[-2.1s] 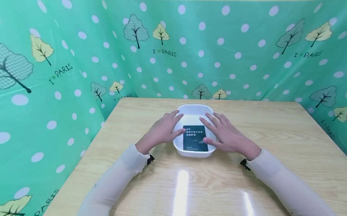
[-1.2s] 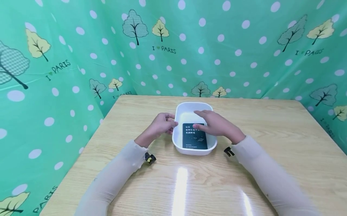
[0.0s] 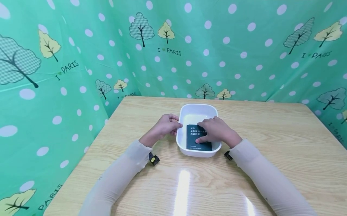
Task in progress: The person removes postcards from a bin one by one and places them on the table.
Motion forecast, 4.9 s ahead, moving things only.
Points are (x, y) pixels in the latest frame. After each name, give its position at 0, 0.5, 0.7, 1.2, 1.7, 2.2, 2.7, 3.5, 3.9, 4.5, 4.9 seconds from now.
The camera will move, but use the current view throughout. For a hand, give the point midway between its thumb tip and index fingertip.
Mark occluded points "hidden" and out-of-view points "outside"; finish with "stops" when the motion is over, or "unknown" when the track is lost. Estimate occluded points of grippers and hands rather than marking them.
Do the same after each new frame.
dark green postcard with small illustration: (199, 138) (199, 136) (199, 134) (204, 127) (222, 106) (236, 111) (236, 121) (236, 130) (237, 128) stops
right hand: (195, 134) (195, 129) (196, 125) (206, 112) (234, 91) (248, 95) (241, 107) (233, 120) (231, 118) (216, 109) (203, 118)

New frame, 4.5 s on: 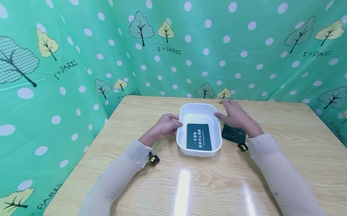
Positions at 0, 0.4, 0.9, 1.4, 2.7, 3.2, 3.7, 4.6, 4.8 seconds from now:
dark green postcard with two bold text lines: (199, 137) (199, 137) (199, 137) (199, 137) (198, 136) (199, 134) (199, 132) (217, 105) (227, 100)
right hand: (216, 108) (203, 117) (197, 126) (196, 132) (197, 130) (197, 128) (199, 120) (229, 90) (241, 85)

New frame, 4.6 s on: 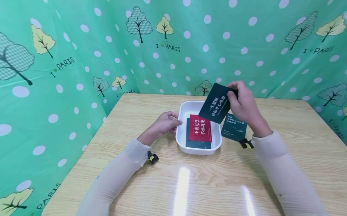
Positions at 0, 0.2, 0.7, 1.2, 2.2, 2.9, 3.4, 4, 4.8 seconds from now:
dark green postcard with two bold text lines: (217, 103) (227, 98) (238, 103) (235, 121) (234, 127) stops
red postcard with white text: (201, 128) (201, 128) (201, 128) (201, 128) (201, 128) (201, 128) (201, 128) (199, 129) (197, 135)
right hand: (228, 88) (241, 83) (254, 87) (242, 103) (234, 117) (227, 106) (204, 111) (196, 126) (191, 133)

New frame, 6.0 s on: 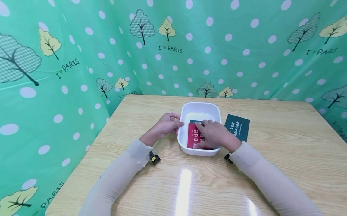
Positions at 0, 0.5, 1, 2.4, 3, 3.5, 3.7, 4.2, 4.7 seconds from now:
red postcard with white text: (198, 136) (198, 136) (199, 133) (224, 105) (239, 109) (237, 121) (236, 124) stops
right hand: (193, 136) (193, 134) (197, 122) (236, 88) (252, 91) (243, 104) (240, 109) (233, 118) (231, 117)

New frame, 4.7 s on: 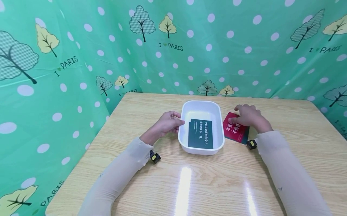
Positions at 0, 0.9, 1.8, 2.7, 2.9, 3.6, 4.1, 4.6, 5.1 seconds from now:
dark green postcard with two long text lines: (200, 134) (200, 134) (200, 134) (199, 134) (199, 134) (199, 131) (199, 130) (203, 122) (219, 107)
right hand: (232, 115) (205, 115) (197, 130) (196, 132) (195, 129) (196, 124) (198, 117) (207, 105) (231, 89)

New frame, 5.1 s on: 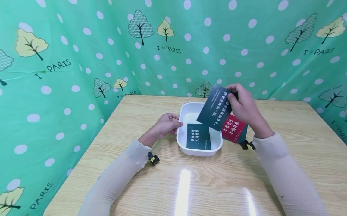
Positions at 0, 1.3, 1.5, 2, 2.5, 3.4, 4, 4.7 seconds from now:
dark green postcard with two long text lines: (216, 109) (239, 114) (238, 119) (236, 124) (234, 127) (237, 128) stops
right hand: (227, 91) (251, 100) (248, 105) (239, 113) (235, 118) (238, 118) (232, 106) (207, 113)

